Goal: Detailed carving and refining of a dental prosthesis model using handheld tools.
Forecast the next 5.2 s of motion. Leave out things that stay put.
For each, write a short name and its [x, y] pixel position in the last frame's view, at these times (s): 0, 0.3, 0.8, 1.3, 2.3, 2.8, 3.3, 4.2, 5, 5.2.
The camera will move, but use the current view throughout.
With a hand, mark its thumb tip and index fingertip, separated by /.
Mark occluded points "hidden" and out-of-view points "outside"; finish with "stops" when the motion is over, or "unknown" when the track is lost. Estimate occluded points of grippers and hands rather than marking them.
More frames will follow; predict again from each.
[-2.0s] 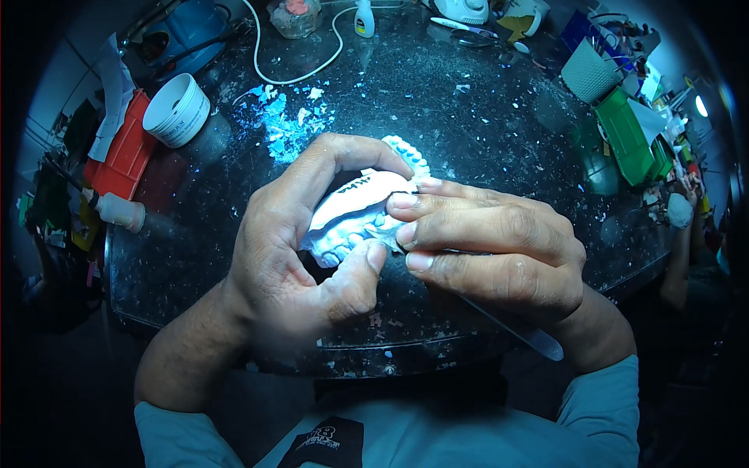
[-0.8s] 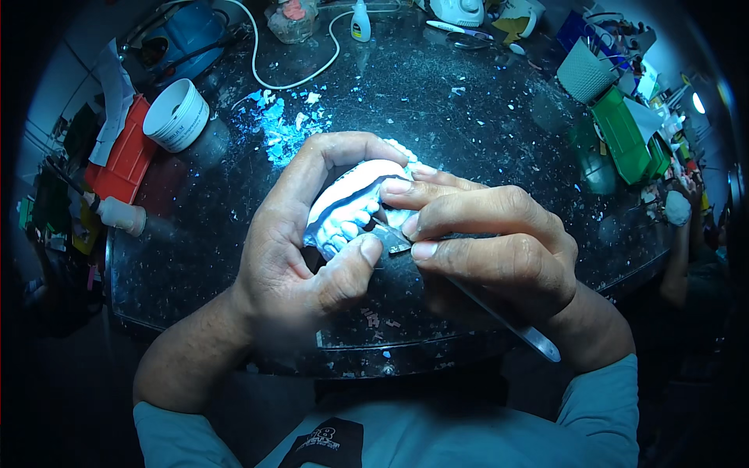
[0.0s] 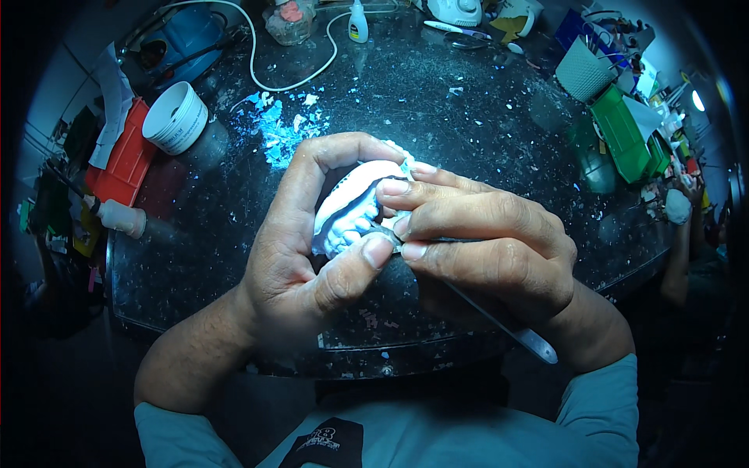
light blue plaster dental model: [352, 208] [352, 208] [351, 209] [349, 215] [347, 210] [347, 218] [343, 221] [356, 219] [351, 222] [352, 224]

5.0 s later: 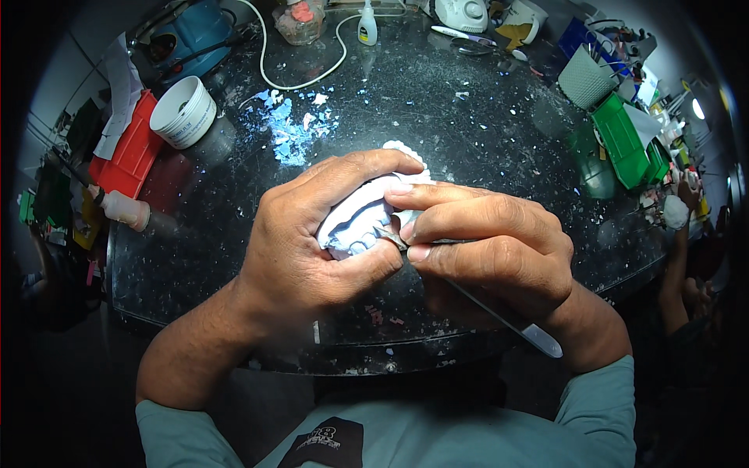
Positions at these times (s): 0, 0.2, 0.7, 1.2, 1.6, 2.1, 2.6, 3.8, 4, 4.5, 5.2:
light blue plaster dental model: [360, 219] [361, 220] [360, 214] [359, 214] [359, 214] [359, 212] [377, 155] [374, 105] [376, 102] [341, 117] [330, 167]
steel scalpel with flat handle: [468, 294] [474, 288] [461, 306] [457, 302] [464, 294] [460, 300] [542, 154] [539, 127] [533, 115] [517, 147] [490, 200]
left hand: [393, 245]/[402, 164] [385, 240]/[400, 168] [400, 239]/[397, 173] [399, 230]/[391, 179] [392, 231]/[389, 181] [397, 232]/[393, 180] [368, 164]/[386, 148] [325, 66]/[381, 90] [322, 67]/[376, 83] [300, 84]/[349, 99] [296, 110]/[377, 162]
right hand: [409, 277]/[424, 253] [413, 263]/[434, 240] [406, 269]/[419, 270] [407, 290]/[412, 258] [409, 265]/[422, 258] [409, 264]/[417, 260] [500, 122]/[497, 108] [508, 100]/[505, 98] [500, 92]/[494, 91] [481, 119]/[473, 110] [437, 168]/[429, 159]

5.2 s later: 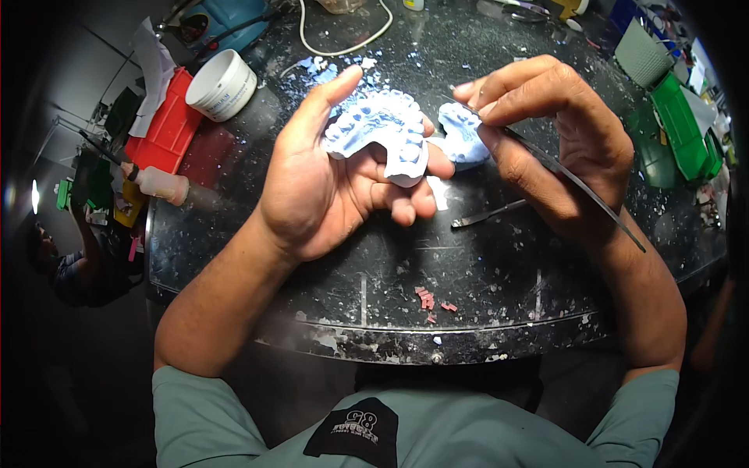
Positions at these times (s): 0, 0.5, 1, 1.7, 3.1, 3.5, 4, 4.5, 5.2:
light blue plaster dental model: [380, 129] [408, 190] [400, 194] [411, 190] [408, 201] [408, 200] [402, 201] [408, 204] [373, 130]
steel scalpel with flat handle: [562, 171] [536, 187] [529, 183] [535, 177] [523, 190] [522, 189] [523, 188] [516, 203] [533, 156]
left hand: [340, 69]/[433, 123] [358, 78]/[458, 172] [347, 71]/[449, 173] [372, 101]/[458, 178] [380, 111]/[446, 205] [383, 114]/[447, 200] [382, 113]/[447, 196] [387, 115]/[450, 200] [340, 99]/[399, 104]
right hand: [502, 132]/[494, 119] [468, 183]/[468, 162] [463, 191]/[461, 170] [461, 180]/[459, 160] [454, 195]/[448, 175] [454, 194]/[448, 176] [454, 195]/[448, 176] [448, 202]/[450, 184] [468, 118]/[474, 87]

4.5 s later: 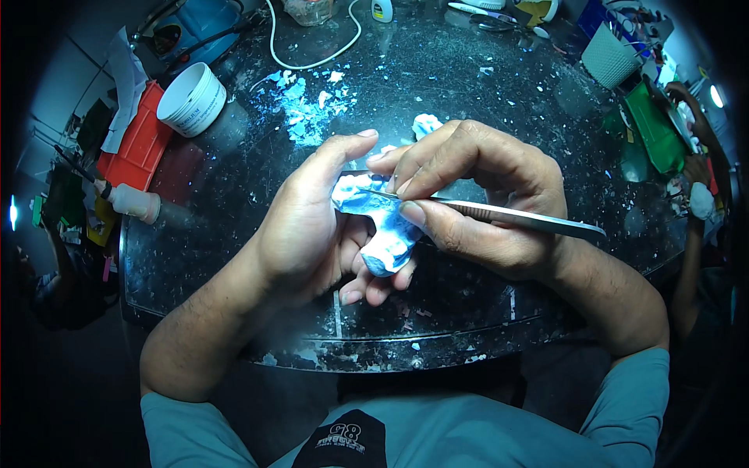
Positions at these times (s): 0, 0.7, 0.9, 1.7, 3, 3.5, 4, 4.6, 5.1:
light blue plaster dental model: [379, 218] [343, 146] [332, 140] [340, 112] [370, 162] [376, 165] [367, 165] [364, 169] [355, 185]
steel scalpel with flat handle: [486, 212] [501, 165] [505, 146] [529, 157] [512, 214] [501, 218] [485, 228] [484, 223] [488, 241]
left hand: [356, 130]/[420, 212] [311, 115]/[368, 119] [317, 124]/[347, 117] [297, 93]/[363, 99] [323, 103]/[395, 133] [330, 109]/[392, 136] [329, 112]/[388, 136] [323, 108]/[391, 146] [301, 84]/[378, 170]
right hand: [420, 215]/[421, 197] [437, 132]/[443, 101] [447, 118]/[453, 88] [459, 125]/[464, 102] [442, 178]/[445, 154] [438, 177]/[441, 167] [430, 181]/[436, 164] [426, 184]/[438, 170] [428, 196]/[438, 193]

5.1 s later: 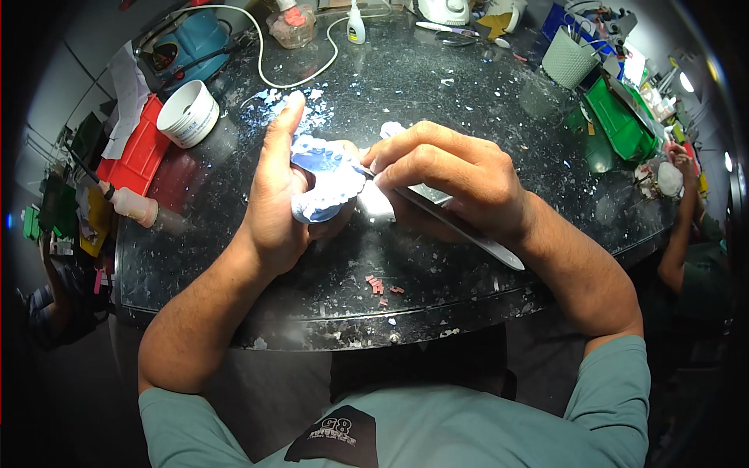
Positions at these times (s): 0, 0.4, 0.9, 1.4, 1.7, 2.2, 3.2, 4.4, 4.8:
steel scalpel with flat handle: [442, 216] [439, 223] [440, 225] [446, 224] [454, 232] [449, 229] [442, 248] stops
left hand: [286, 98]/[349, 166] [289, 97]/[351, 168] [297, 106]/[347, 175] [299, 109]/[346, 176] [293, 109]/[349, 173] [289, 101]/[351, 167] [294, 105]/[345, 168] stops
right hand: [390, 184]/[395, 177] [394, 197]/[394, 186] [392, 201]/[395, 193] [394, 196]/[399, 190] [399, 211]/[404, 206] [396, 211]/[395, 203] [404, 218]/[404, 205] [399, 215]/[401, 205] [399, 218]/[397, 203]

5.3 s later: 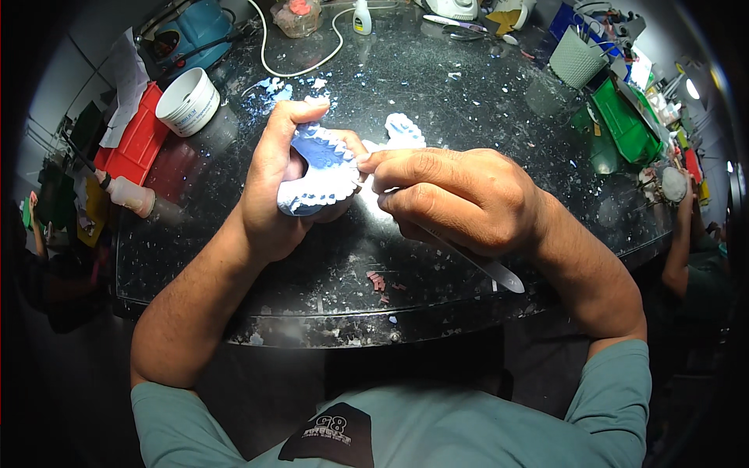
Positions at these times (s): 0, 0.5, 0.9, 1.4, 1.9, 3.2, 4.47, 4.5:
left hand: [298, 96]/[351, 160] [297, 98]/[349, 164] [302, 96]/[357, 162] [298, 94]/[359, 154] [294, 107]/[356, 146] [290, 117]/[341, 121] [277, 103]/[350, 149] [280, 102]/[351, 151]

